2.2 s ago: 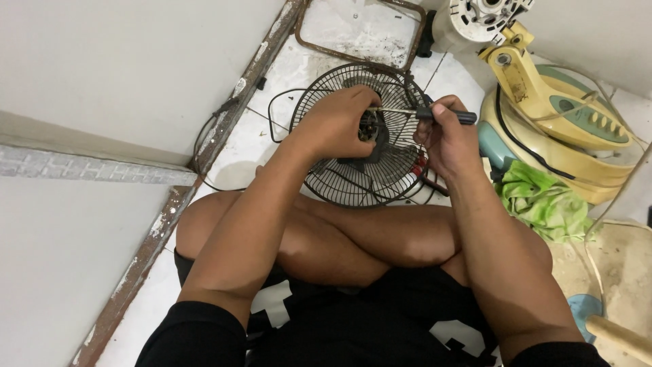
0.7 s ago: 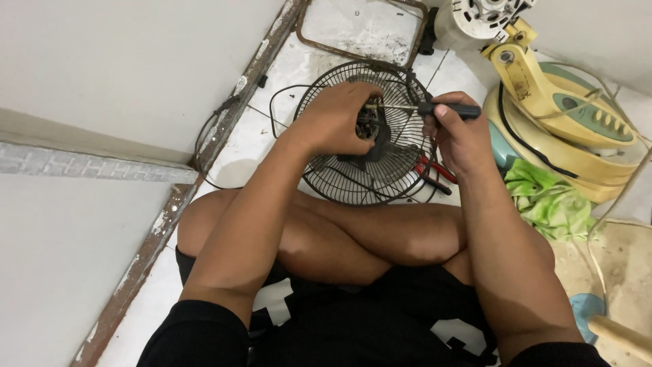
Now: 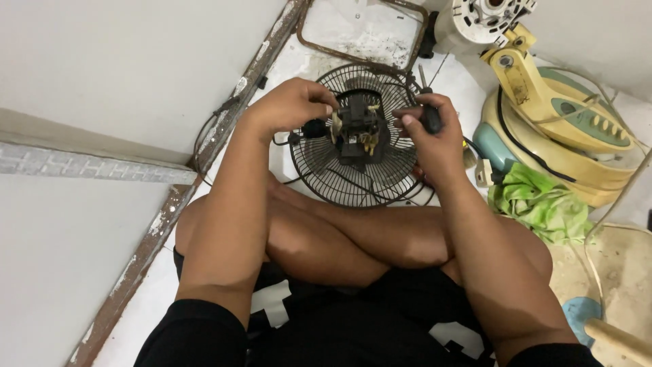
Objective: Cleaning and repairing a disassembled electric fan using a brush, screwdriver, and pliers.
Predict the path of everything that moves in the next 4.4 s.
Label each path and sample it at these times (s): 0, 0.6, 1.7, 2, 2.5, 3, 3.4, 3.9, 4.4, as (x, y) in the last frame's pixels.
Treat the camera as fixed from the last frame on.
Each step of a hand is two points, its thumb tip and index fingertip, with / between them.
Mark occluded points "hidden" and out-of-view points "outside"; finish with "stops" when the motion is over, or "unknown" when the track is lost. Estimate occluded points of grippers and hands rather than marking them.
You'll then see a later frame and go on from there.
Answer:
black-handled screwdriver: (428, 103) (422, 95) (417, 97) (436, 88) (430, 100) (407, 131) (408, 152) (389, 146) (365, 148)
left hand: (329, 109)/(333, 104) (341, 122)/(345, 111) (338, 117)/(350, 108) (349, 126)/(345, 109) (362, 110)/(337, 114) (359, 104)/(334, 110) (342, 94)/(328, 104) (335, 85)/(332, 100) (326, 82)/(329, 97)
right hand: (408, 118)/(418, 99) (399, 109)/(413, 88) (391, 120)/(408, 96) (429, 121)/(425, 97) (432, 128)/(450, 87) (415, 144)/(409, 120) (416, 164)/(402, 143) (391, 159)/(383, 136) (370, 175)/(366, 145)

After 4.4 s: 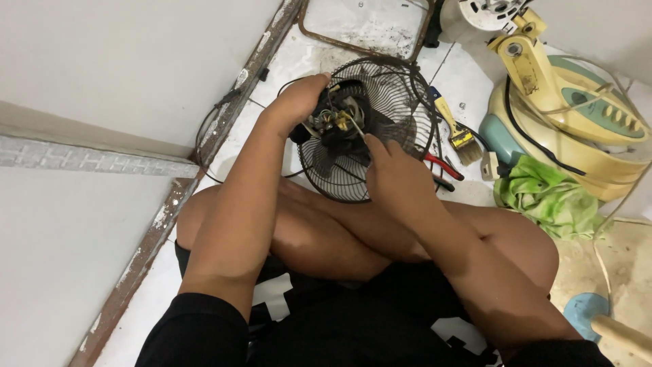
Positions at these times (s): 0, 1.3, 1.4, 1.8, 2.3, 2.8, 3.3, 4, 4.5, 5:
black fan head with wire grille, motor and metal blades: (363, 128) (362, 129) (363, 127) (364, 128) (363, 129) (362, 128) (362, 127) (350, 133) stops
black-handled screwdriver: (368, 142) (366, 131) (365, 128) (363, 125) (363, 130) (363, 131) (363, 139) (355, 130) (351, 128) (351, 126)
left hand: (327, 73)/(332, 89) (331, 76)/(327, 91) (329, 74)/(328, 92) (327, 72)/(326, 87) (330, 74)/(329, 93) (334, 72)/(348, 86) (341, 83)/(344, 100) (326, 82)/(323, 103) stops
right hand: (373, 169)/(369, 138) (369, 152)/(380, 133) (367, 153)/(377, 137) (367, 149)/(379, 135) (357, 156)/(375, 129) (358, 162)/(373, 129) (365, 168)/(370, 135) (366, 157)/(370, 136) (353, 154)/(365, 125) (360, 143)/(372, 130)

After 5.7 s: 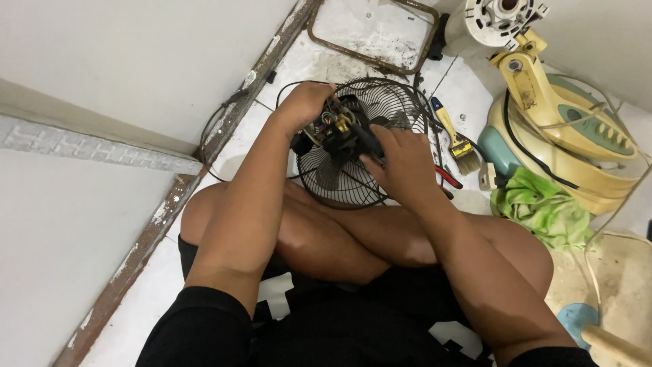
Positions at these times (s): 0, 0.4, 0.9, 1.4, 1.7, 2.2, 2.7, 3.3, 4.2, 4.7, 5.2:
black-handled screwdriver: (359, 131) (358, 131) (358, 131) (358, 131) (358, 131) (358, 131) (358, 132) (358, 132) (358, 131) (405, 127) (406, 128)
right hand: (364, 155)/(373, 131) (366, 154)/(373, 138) (363, 159)/(373, 127) (363, 156)/(376, 129) (360, 159)/(377, 128) (366, 150)/(378, 137) (366, 156)/(373, 137) (365, 155)/(372, 136) (366, 153)/(374, 136) (428, 136)/(427, 131) (432, 121)/(433, 120)

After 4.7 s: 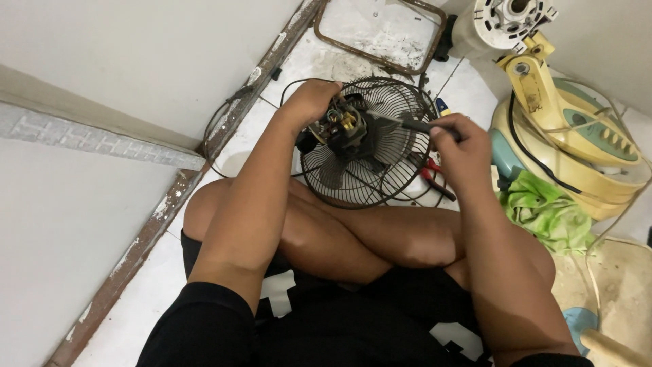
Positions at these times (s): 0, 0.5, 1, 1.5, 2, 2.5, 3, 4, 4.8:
black-handled screwdriver: (411, 124) (412, 126) (433, 122) (475, 117) (474, 119) (475, 116) (476, 114) stops
left hand: (339, 84)/(338, 102) (339, 83)/(340, 103) (338, 85)/(338, 103) (338, 84)/(339, 102) (338, 85)/(338, 102) (339, 85)/(339, 103) (339, 85)/(339, 104) (340, 83)/(340, 103) (338, 77)/(328, 79)
right hand: (434, 133)/(432, 129) (438, 118)/(440, 117) (466, 109)/(462, 115) (532, 96)/(509, 108) (521, 96)/(512, 107) (523, 94)/(511, 102) (523, 96)/(511, 104) (531, 94)/(519, 104) (541, 100)/(525, 110)

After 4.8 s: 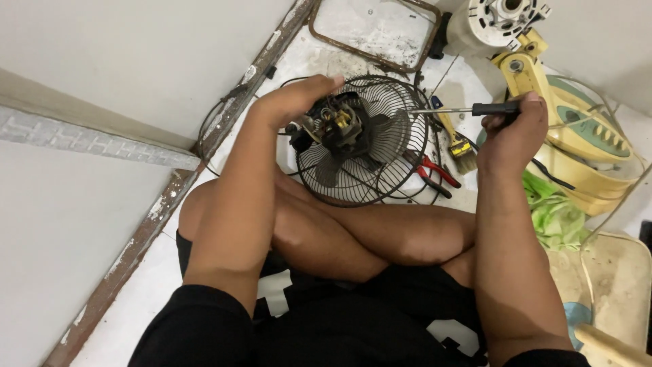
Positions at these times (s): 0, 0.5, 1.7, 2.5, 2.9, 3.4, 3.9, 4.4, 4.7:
black fan head with wire grille, motor and metal blades: (358, 138) (359, 137) (360, 138) (360, 139) (374, 107) (373, 54) (377, 63) (394, 66) (411, 67)
black-handled screwdriver: (477, 109) (479, 107) (482, 108) (482, 107) (524, 91) (523, 78) (546, 83) (533, 76) (513, 79)
left hand: (334, 74)/(324, 76) (338, 151)/(340, 83) (335, 128)/(338, 84) (340, 132)/(342, 90) (331, 104)/(328, 63) (331, 59)/(343, 45) (334, 62)/(356, 47) (350, 65)/(360, 44) (356, 72)/(362, 46)
right hand: (536, 97)/(521, 107) (542, 96)/(521, 105) (542, 96)/(521, 105) (545, 94)/(522, 102) (583, 96)/(547, 104) (583, 93)/(548, 91) (586, 102)/(566, 99) (547, 100)/(553, 86) (518, 102)/(525, 87)

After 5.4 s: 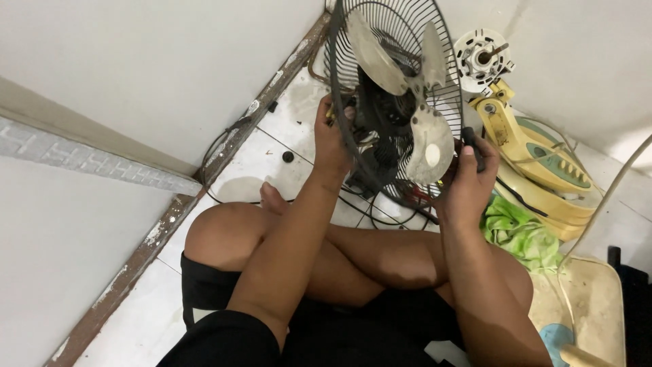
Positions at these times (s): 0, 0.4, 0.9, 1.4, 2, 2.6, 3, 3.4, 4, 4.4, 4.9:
black fan head with wire grille, motor and metal blades: (397, 102) (391, 91) (398, 91) (401, 92) (403, 95) (417, 99) (441, 101) (430, 116) (383, 133) (377, 138) (390, 148)
black-handled screwdriver: (468, 134) (533, 124) (441, 158) (440, 156) (441, 154) (450, 143) (466, 148) (442, 158) (411, 171) (408, 176) (418, 176)
left hand: (353, 109)/(345, 97) (343, 106)/(335, 93) (351, 106)/(340, 91) (356, 105)/(345, 92) (356, 107)/(345, 91) (372, 114)/(351, 92) (387, 120)/(363, 94) (385, 132)/(365, 104) (338, 116)/(349, 117) (351, 138)/(353, 122) (370, 174)/(373, 135)
right hand: (472, 149)/(477, 138) (517, 163)/(540, 141) (462, 221)/(445, 173) (452, 218)/(443, 170) (446, 211)/(443, 168) (450, 193)/(457, 169) (494, 179)/(481, 165) (463, 182)/(453, 172) (421, 184)/(416, 175) (411, 188)/(413, 174) (423, 186)/(425, 174)

